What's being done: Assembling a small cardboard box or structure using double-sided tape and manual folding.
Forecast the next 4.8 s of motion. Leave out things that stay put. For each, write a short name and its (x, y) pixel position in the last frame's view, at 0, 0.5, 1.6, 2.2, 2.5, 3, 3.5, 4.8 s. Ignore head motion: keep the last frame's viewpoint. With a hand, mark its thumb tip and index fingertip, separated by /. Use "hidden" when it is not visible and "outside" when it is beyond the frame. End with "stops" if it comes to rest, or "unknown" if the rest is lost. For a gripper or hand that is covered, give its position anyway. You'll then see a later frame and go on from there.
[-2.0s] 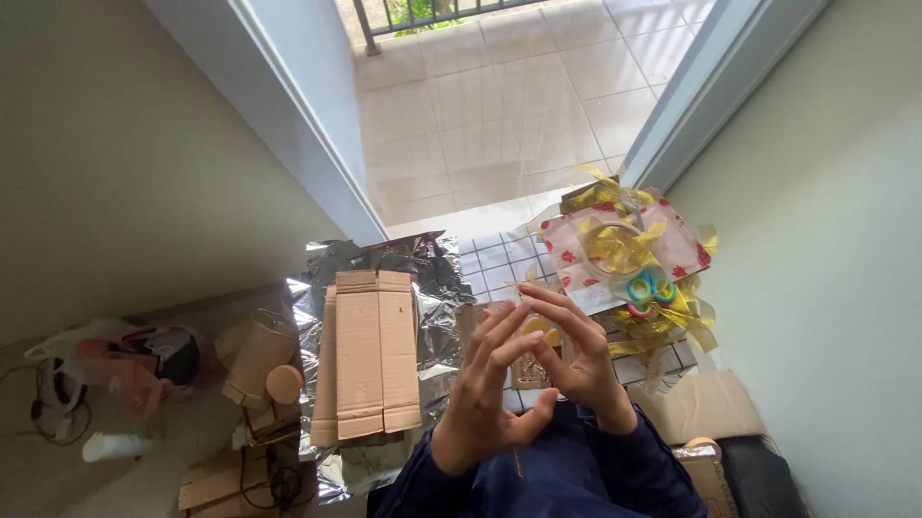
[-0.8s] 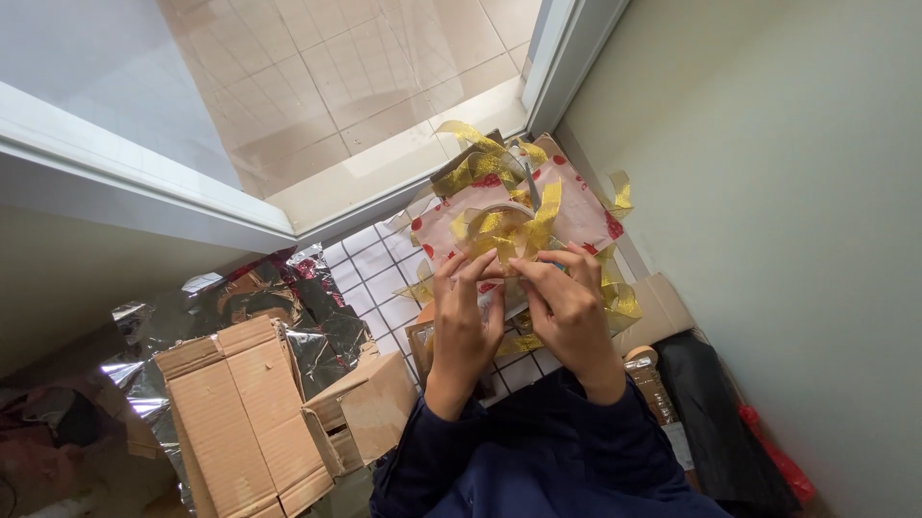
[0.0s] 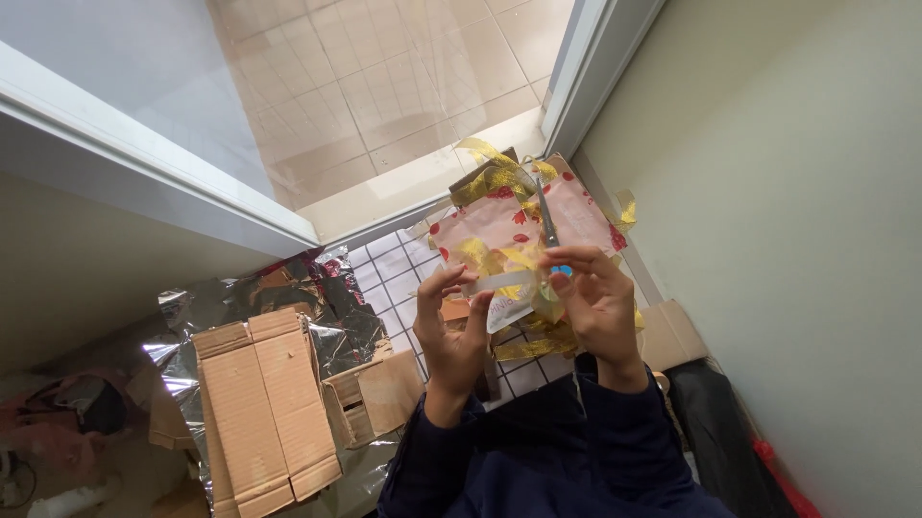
white double-sided tape roll: (503, 283) (515, 286) (487, 491) outside outside outside outside outside
left hand: (493, 288)/(461, 264) (479, 287)/(446, 270) (487, 461)/(455, 461) outside outside (354, 496)/(314, 498) (337, 490)/(299, 486) (384, 514)/(338, 469)
right hand: (549, 276)/(546, 256) (543, 282)/(555, 257) (514, 424)/(511, 425) (441, 503)/(421, 517) (404, 506)/(379, 504) (378, 480)/(360, 473) (385, 474)/(375, 445) outside/(382, 507)

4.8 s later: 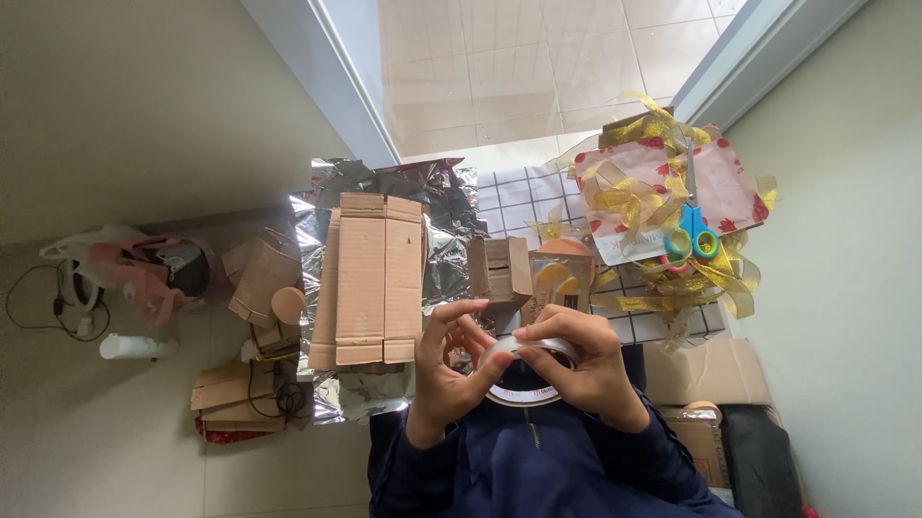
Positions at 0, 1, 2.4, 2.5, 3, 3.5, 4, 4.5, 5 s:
white double-sided tape roll: (526, 370) (524, 356) (521, 341) (523, 343) (522, 340) (520, 350) (520, 345) (522, 341) (508, 364)
left hand: (511, 355)/(482, 303) (517, 359)/(481, 319) (495, 351)/(457, 325) (496, 352)/(462, 316) (494, 350)/(458, 327) (513, 356)/(486, 323) (497, 342)/(467, 321) (494, 354)/(468, 324) (495, 380)/(461, 359)
right hand: (523, 356)/(519, 341) (527, 362)/(525, 349) (532, 346)/(528, 328) (531, 351)/(527, 336) (519, 356)/(517, 317) (519, 354)/(514, 340) (520, 339)/(514, 319) (526, 351)/(520, 333) (522, 367)/(531, 357)

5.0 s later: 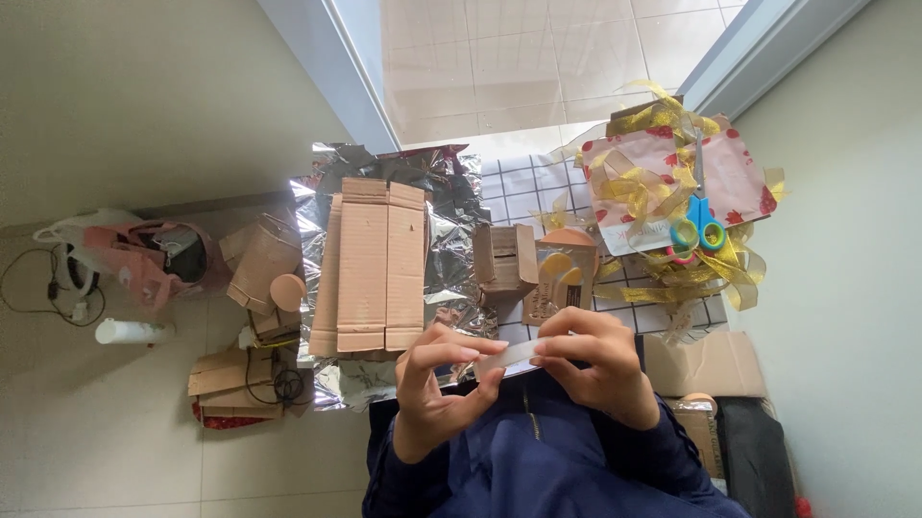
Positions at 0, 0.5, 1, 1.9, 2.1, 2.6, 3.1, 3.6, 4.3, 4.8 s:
white double-sided tape roll: (516, 357) (516, 369) (518, 381) (531, 381) (506, 335) stops
left hand: (502, 373)/(469, 352) (508, 382)/(468, 372) (504, 406)/(487, 361) (549, 456)/(519, 335) (542, 368)/(488, 306) (556, 363)/(505, 315) (548, 349)/(528, 345) (541, 352)/(532, 364) (549, 355)/(514, 361) (549, 356)/(521, 350)
right hand: (530, 360)/(539, 350) (536, 373)/(532, 367) (534, 373)/(531, 373) (534, 358)/(536, 363) (535, 382)/(532, 340) (537, 335)/(538, 322) (539, 346)/(550, 340) (534, 355)/(541, 347) (534, 350)/(541, 344) (535, 340)/(536, 335)

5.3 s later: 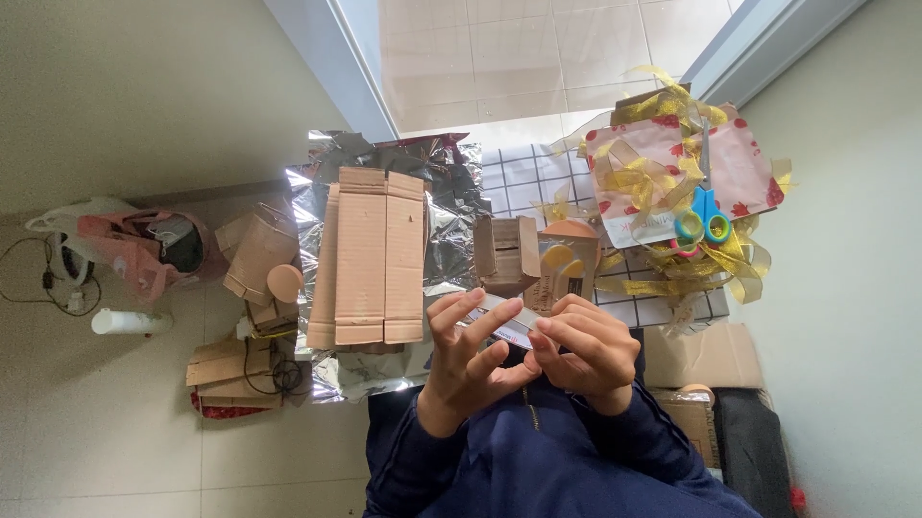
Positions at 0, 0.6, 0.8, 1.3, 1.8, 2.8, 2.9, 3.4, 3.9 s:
left hand: (539, 344)/(514, 350) (537, 346)/(520, 353) (540, 346)/(515, 350) (533, 360)/(512, 369) (531, 352)/(503, 366) (539, 357)/(508, 368) (537, 354)/(504, 366) stops
right hand: (532, 332)/(534, 324) (528, 328)/(523, 322) (529, 331)/(530, 327) (521, 348)/(518, 339) (522, 345)/(522, 331) (522, 342)/(517, 323) stops

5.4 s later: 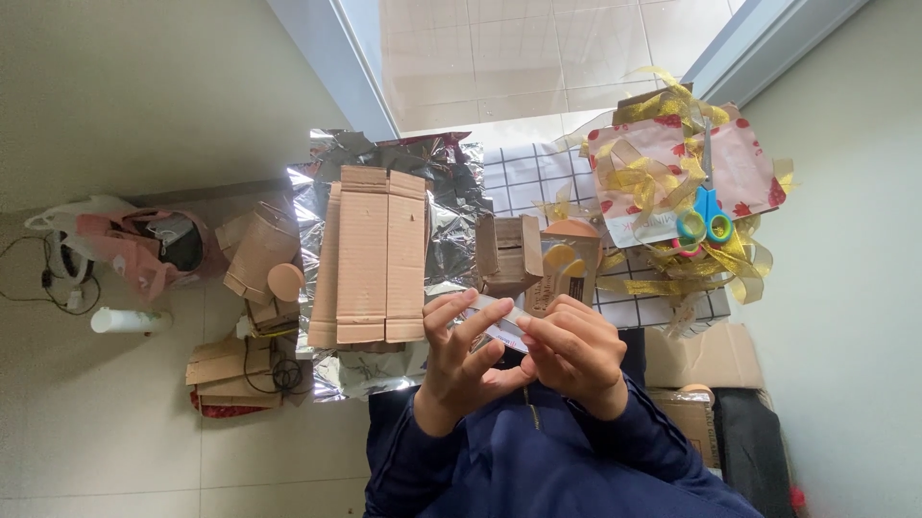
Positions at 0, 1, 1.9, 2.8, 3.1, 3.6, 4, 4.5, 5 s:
white double-sided tape roll: (503, 322) (502, 324) (519, 330) (526, 368) (525, 363) (516, 360) (520, 344) (516, 348) (522, 364)
left hand: (539, 350)/(506, 347) (539, 353)/(515, 349) (551, 359)/(522, 329) (526, 376)/(506, 389) (517, 357)/(495, 362) (515, 357)/(491, 349) (508, 342)/(499, 343) (529, 380)/(499, 299) (557, 413)/(503, 319)
right hand: (524, 333)/(512, 323) (528, 334)/(518, 327) (538, 338)/(533, 320) (535, 371)/(536, 363) (530, 362)/(533, 362) (527, 357)/(527, 357) (532, 334)/(521, 330) (531, 328)/(531, 324) (528, 344)/(530, 343)

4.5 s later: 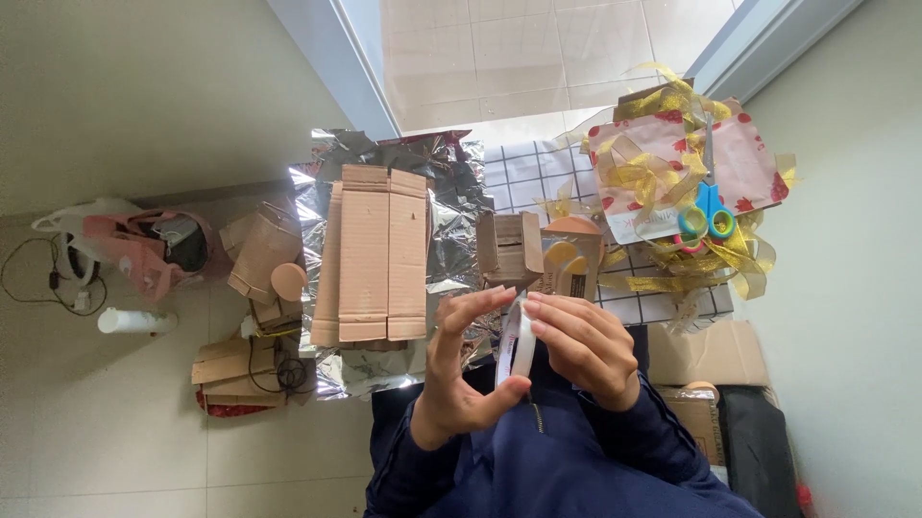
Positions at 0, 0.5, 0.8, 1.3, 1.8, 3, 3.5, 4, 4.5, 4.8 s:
white double-sided tape roll: (516, 347) (522, 363) (489, 336) (503, 339) (513, 331) (506, 327) stops
left hand: (529, 379)/(498, 298) (557, 412)/(503, 318) (542, 346)/(473, 320) (544, 352)/(505, 311) (513, 349)/(498, 313) (501, 357)/(493, 303) (499, 351)/(496, 299) (493, 332)/(487, 293) (494, 332)/(465, 280) (494, 327)/(452, 272)
right hand: (531, 327)/(531, 323) (528, 343)/(529, 342) (536, 357)/(536, 339) (526, 349)/(527, 334) (533, 337)/(524, 324) (526, 332)/(513, 322) (524, 330)/(513, 318) (517, 334)/(507, 325) (513, 337)/(505, 326) (508, 338)/(505, 326)

